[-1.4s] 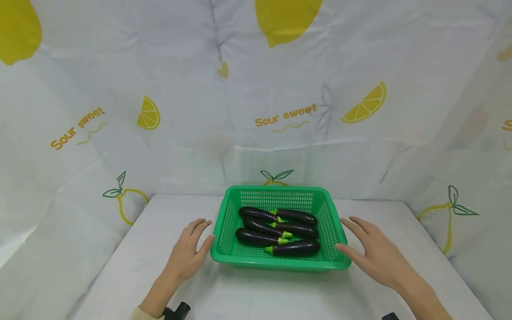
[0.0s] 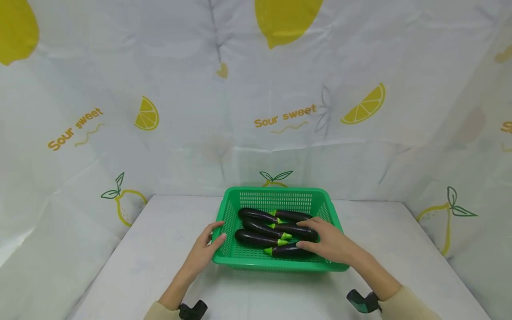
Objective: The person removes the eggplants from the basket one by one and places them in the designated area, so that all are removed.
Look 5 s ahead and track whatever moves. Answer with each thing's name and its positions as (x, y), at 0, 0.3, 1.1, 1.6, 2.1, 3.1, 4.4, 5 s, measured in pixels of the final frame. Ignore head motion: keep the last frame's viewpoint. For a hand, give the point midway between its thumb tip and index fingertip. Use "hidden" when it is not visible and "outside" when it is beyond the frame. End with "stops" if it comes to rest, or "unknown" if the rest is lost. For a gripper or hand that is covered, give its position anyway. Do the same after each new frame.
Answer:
dark purple eggplant: (291, 250) (291, 250) (289, 253) (284, 250) (288, 242) (311, 235) (349, 217) (368, 209)
right hand: (304, 236) (298, 238) (297, 249) (297, 249) (301, 241) (324, 234) (368, 218) (388, 210)

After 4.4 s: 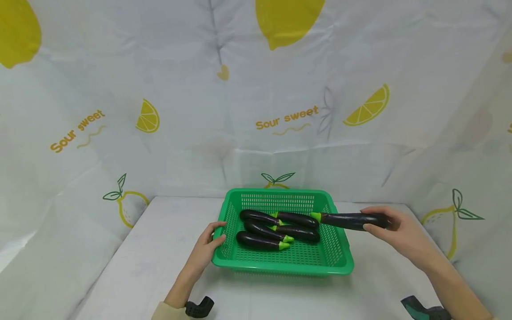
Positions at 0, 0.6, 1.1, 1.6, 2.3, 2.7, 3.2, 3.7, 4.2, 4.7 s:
dark purple eggplant: hidden hidden (370, 217) (367, 228) (363, 238) (362, 239) (360, 236) stops
right hand: (371, 221) (391, 213) (396, 216) (389, 227) (380, 235) (379, 238) (379, 234) (380, 231) (380, 230) (377, 222)

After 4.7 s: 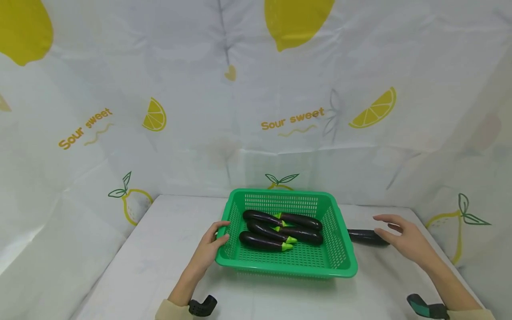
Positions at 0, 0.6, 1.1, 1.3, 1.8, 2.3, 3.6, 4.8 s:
right hand: (381, 225) (372, 217) (358, 214) (350, 213) (333, 216) (322, 221) (308, 235) (306, 238)

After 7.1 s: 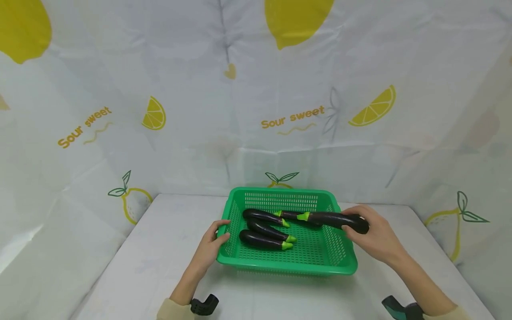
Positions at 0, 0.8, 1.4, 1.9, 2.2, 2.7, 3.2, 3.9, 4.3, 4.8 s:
dark purple eggplant: (334, 220) (360, 220) (381, 228) (385, 234) (383, 238) (375, 244) (371, 249) (375, 254) stops
right hand: (350, 222) (377, 222) (397, 230) (401, 236) (396, 240) (388, 242) (383, 248) (386, 244) (384, 235) (373, 224)

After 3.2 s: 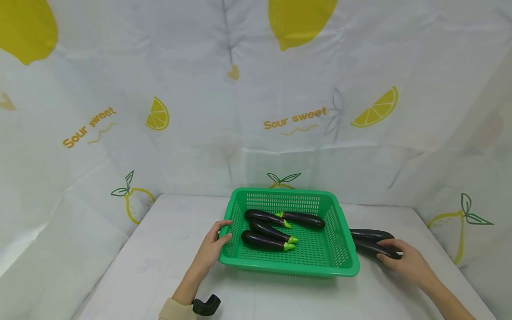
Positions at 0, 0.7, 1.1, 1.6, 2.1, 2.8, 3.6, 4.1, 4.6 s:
right hand: (386, 250) (389, 246) (387, 237) (376, 225) (359, 212) (329, 199) (308, 198) (303, 205) (304, 212)

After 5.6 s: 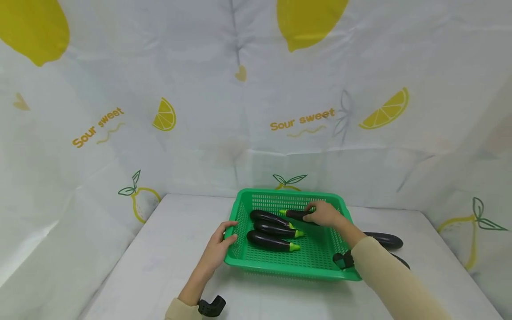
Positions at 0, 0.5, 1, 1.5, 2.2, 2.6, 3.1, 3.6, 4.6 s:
dark purple eggplant: (302, 215) (302, 206) (303, 206) (314, 208) (347, 218) (367, 226) (387, 237) (395, 251) (390, 266)
right hand: (311, 217) (313, 207) (314, 206) (325, 207) (358, 217) (379, 226) (399, 238) (408, 250) (401, 267)

